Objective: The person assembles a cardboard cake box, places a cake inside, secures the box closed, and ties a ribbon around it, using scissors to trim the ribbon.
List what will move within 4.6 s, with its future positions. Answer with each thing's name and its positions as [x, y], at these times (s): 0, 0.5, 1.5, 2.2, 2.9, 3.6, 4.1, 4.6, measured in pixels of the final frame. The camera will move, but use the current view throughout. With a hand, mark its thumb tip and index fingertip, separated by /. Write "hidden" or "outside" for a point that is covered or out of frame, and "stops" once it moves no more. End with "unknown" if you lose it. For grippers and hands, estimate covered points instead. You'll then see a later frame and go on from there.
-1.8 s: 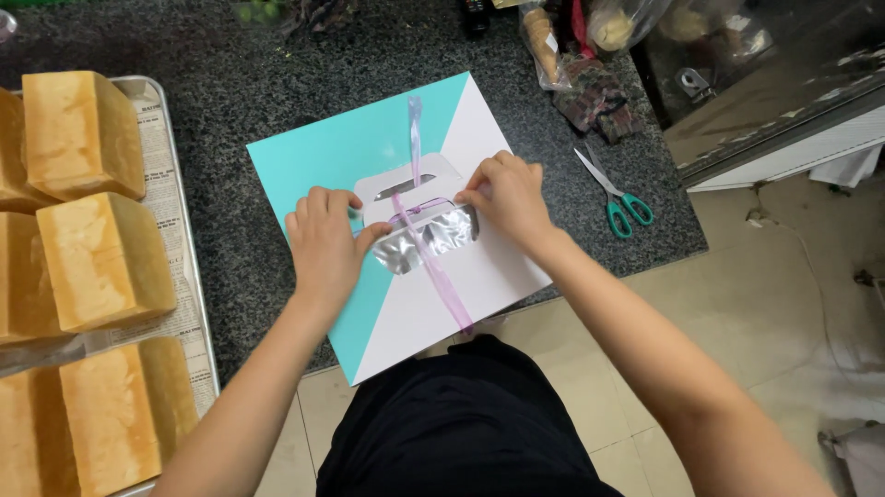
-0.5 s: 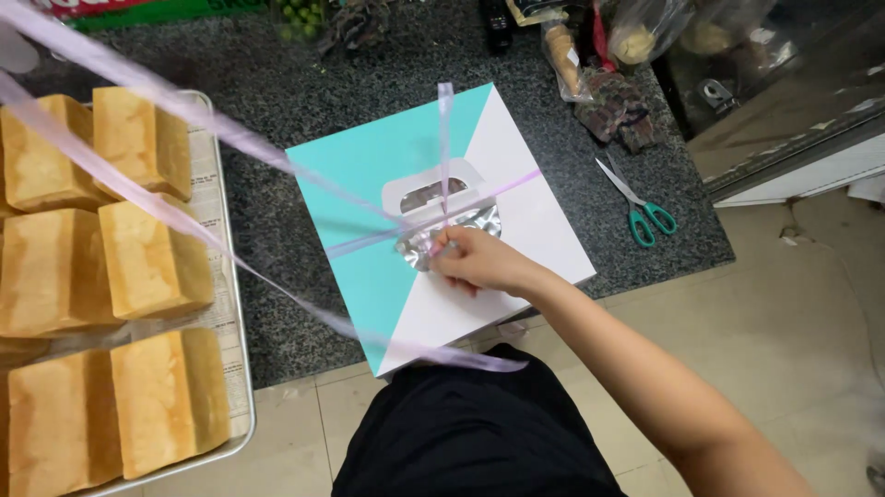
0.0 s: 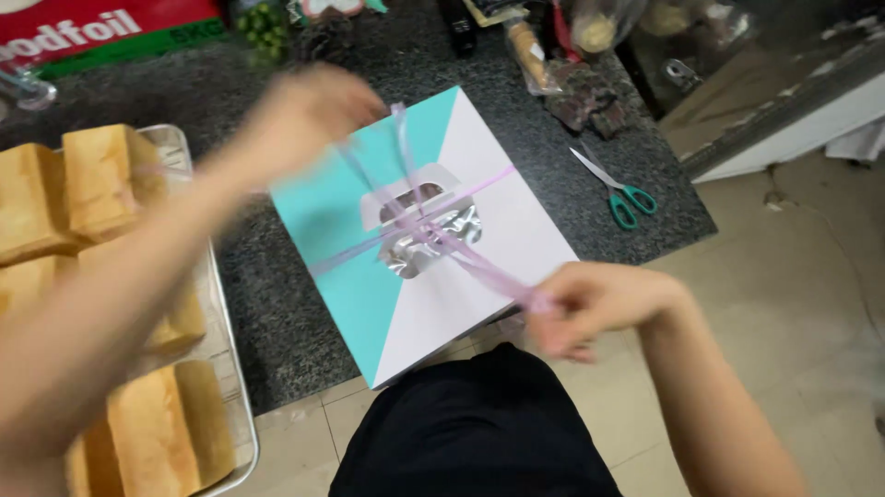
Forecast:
teal and white cake box: [422, 232] [422, 232] [422, 232] [422, 232] [399, 225] [389, 235] [377, 258] [350, 279]
lilac ribbon: [431, 235] [544, 256] [503, 325] [416, 342] [372, 347] [350, 342] [347, 268] [347, 279]
left hand: [334, 126]/[354, 113] [527, 271]/[548, 249] [558, 349]/[554, 330] [428, 363]/[429, 347] [394, 364]/[399, 345] [423, 347]/[434, 332] [385, 379]/[401, 368] [380, 397]/[384, 394]
right hand: [560, 351]/[566, 351] outside [585, 343]/[568, 333] [552, 253]/[537, 244] [527, 328]/[502, 316] [517, 250]/[509, 247] [484, 238]/[481, 229] [489, 224]/[473, 199]

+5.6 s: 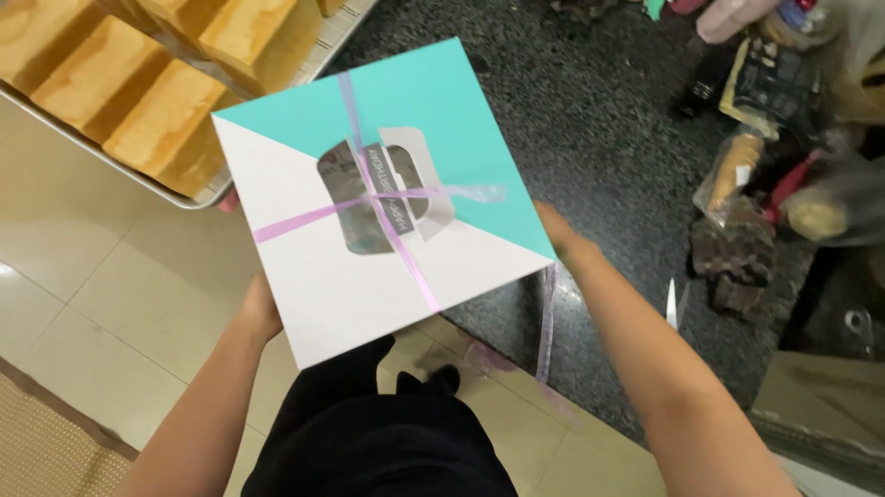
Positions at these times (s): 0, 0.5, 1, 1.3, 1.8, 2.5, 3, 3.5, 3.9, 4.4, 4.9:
teal and white cake box: [383, 200] [408, 202] [399, 191] [406, 200] [409, 180] [349, 133] stops
lilac ribbon: [373, 197] [397, 198] [395, 198] [409, 208] [397, 168] [382, 116] [385, 120] [367, 131] [359, 116] [367, 129] [365, 135]
left hand: [289, 258]/[312, 256] [299, 246]/[318, 252] [281, 203]/[321, 214] [284, 227]/[322, 238] [299, 255]/[333, 282] [418, 128]/[437, 106] [426, 127]/[428, 120] [388, 135]/[395, 130] [346, 160]/[366, 139] [374, 162]/[387, 155] [397, 158]/[397, 168]
right hand: [511, 217]/[504, 209] [518, 192]/[521, 177] [504, 168]/[513, 159] [524, 143]/[525, 141] [496, 49]/[494, 66] [426, 152]/[431, 147] [437, 148]/[446, 148] [461, 117]/[462, 114] [406, 155]/[408, 145] [408, 134]/[407, 142] [405, 126]/[414, 142]

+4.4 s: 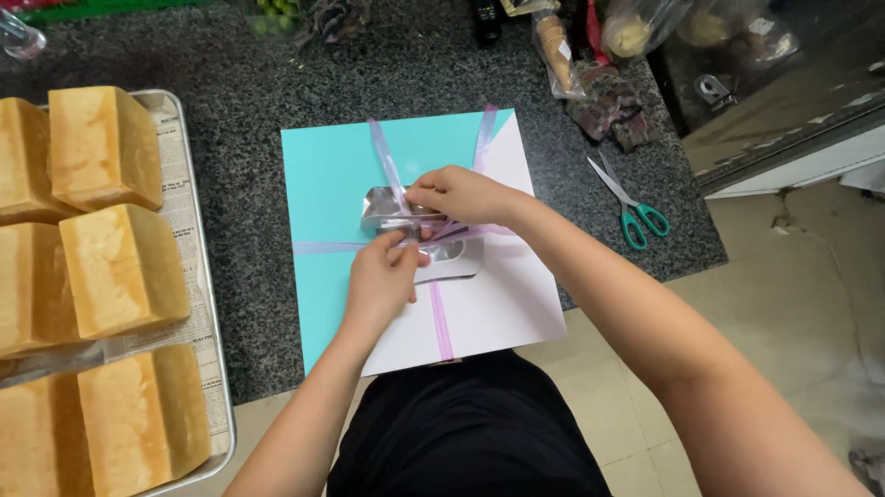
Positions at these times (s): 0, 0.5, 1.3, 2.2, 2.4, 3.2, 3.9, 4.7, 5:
lilac ribbon: [412, 224] [415, 230] [401, 270] [403, 248] [403, 248] [403, 248] [416, 242] stops
left hand: [415, 245]/[408, 233] [417, 227]/[422, 234] [394, 359]/[392, 387] [374, 261]/[369, 222] [368, 253]/[367, 216] [391, 223]/[375, 229] [409, 259]/[403, 257] [403, 251]/[398, 248] [402, 247]/[402, 246]
right hand: [411, 202]/[409, 209] [414, 198]/[420, 203] [466, 200]/[458, 184] [451, 268]/[464, 224] [459, 255]/[470, 213] [452, 207]/[461, 188] [433, 256]/[447, 221] [419, 248]/[430, 255] [418, 251]/[426, 258]

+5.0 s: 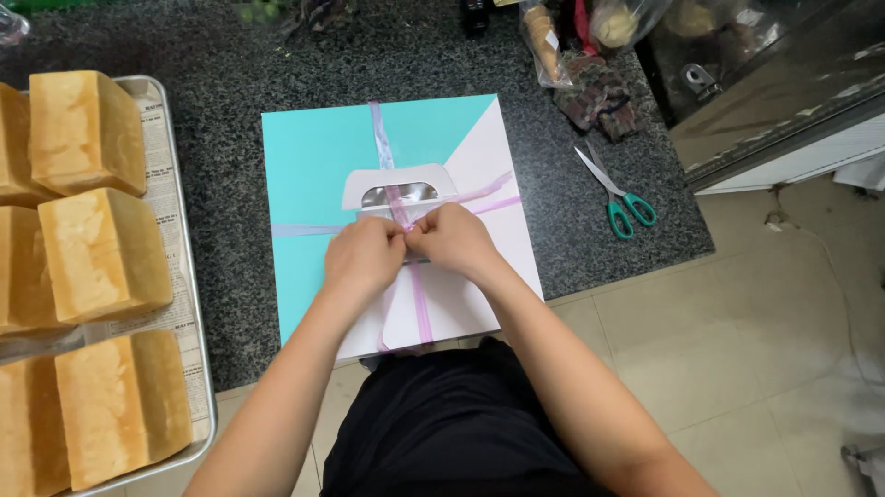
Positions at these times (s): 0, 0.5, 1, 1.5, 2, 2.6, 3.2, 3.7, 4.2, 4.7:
lilac ribbon: [405, 225] [406, 231] [407, 223] [406, 222] [414, 218] [424, 213] [417, 198] [431, 197] [410, 196] [412, 199]
left hand: [397, 237]/[397, 236] [398, 243]/[393, 242] [401, 233]/[401, 239] [402, 234]/[404, 231] [403, 230]/[400, 230] [417, 244]/[408, 238] [423, 247]/[410, 248] [405, 204]/[400, 190] [390, 194]/[397, 198] [385, 195]/[378, 201]
right hand: [412, 241]/[420, 249] [412, 242]/[417, 249] [412, 235]/[418, 244] [416, 224]/[425, 227] [426, 206]/[427, 217] [418, 153]/[430, 158] [408, 110]/[428, 110] [375, 81]/[364, 94] [423, 162]/[446, 183] [438, 182]/[442, 189]

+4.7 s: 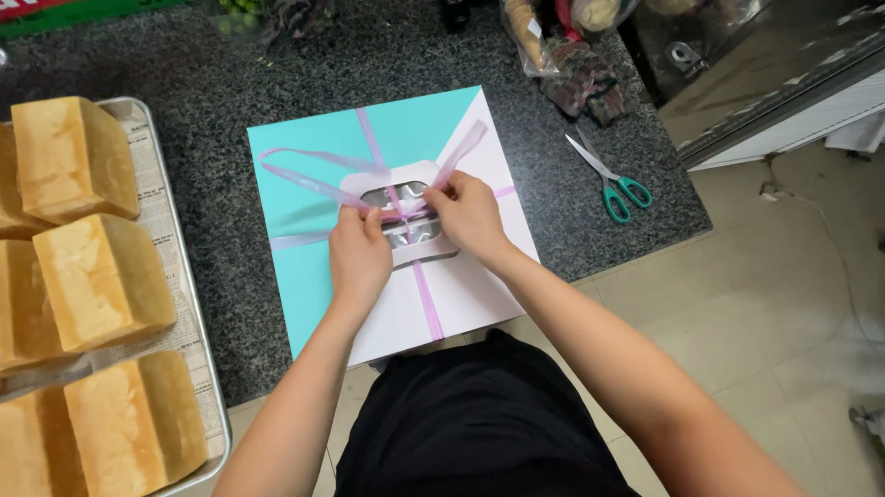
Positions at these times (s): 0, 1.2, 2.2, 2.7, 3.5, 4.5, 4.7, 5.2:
lilac ribbon: [402, 213] [405, 209] [407, 215] [406, 221] [415, 220] [414, 231] stops
left hand: [376, 210]/[370, 217] [394, 203]/[405, 214] [409, 208]/[406, 220] [406, 216]/[413, 226] [402, 218]/[399, 222] [419, 157]/[413, 159] [411, 156]/[407, 159] [401, 144]/[396, 147]
right hand: [427, 191]/[432, 197] [411, 186]/[417, 186] [434, 183]/[438, 189] [413, 207]/[412, 214] [435, 203]/[443, 211] [424, 247]/[408, 257] [426, 255]/[411, 266] [431, 257]/[416, 272]

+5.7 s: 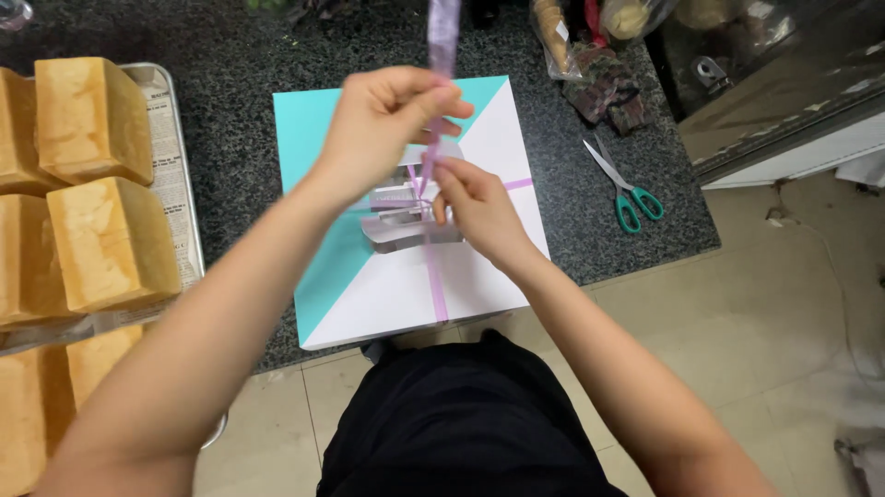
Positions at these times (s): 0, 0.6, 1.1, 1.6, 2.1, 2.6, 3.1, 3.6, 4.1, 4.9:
lilac ribbon: [423, 179] [432, 186] [430, 188] [430, 178] [428, 174] [423, 170] [424, 178] [422, 186] [423, 204] [423, 201]
left hand: [443, 90]/[455, 90] [419, 190]/[425, 176] [419, 176]/[410, 181] [423, 172]/[419, 183] [416, 173]/[410, 188] [414, 172]/[419, 176] [416, 172]/[415, 181] [363, 197]/[384, 204] [272, 229]/[286, 223] [415, 223]/[423, 206]
right hand: [443, 173]/[426, 169] [449, 144]/[432, 143] [457, 157]/[464, 155] [430, 190]/[437, 190] [429, 188]/[424, 184] [417, 191]/[422, 180] [429, 167]/[427, 186] [485, 139]/[450, 157] [469, 152]/[453, 148] [456, 144]/[443, 150]

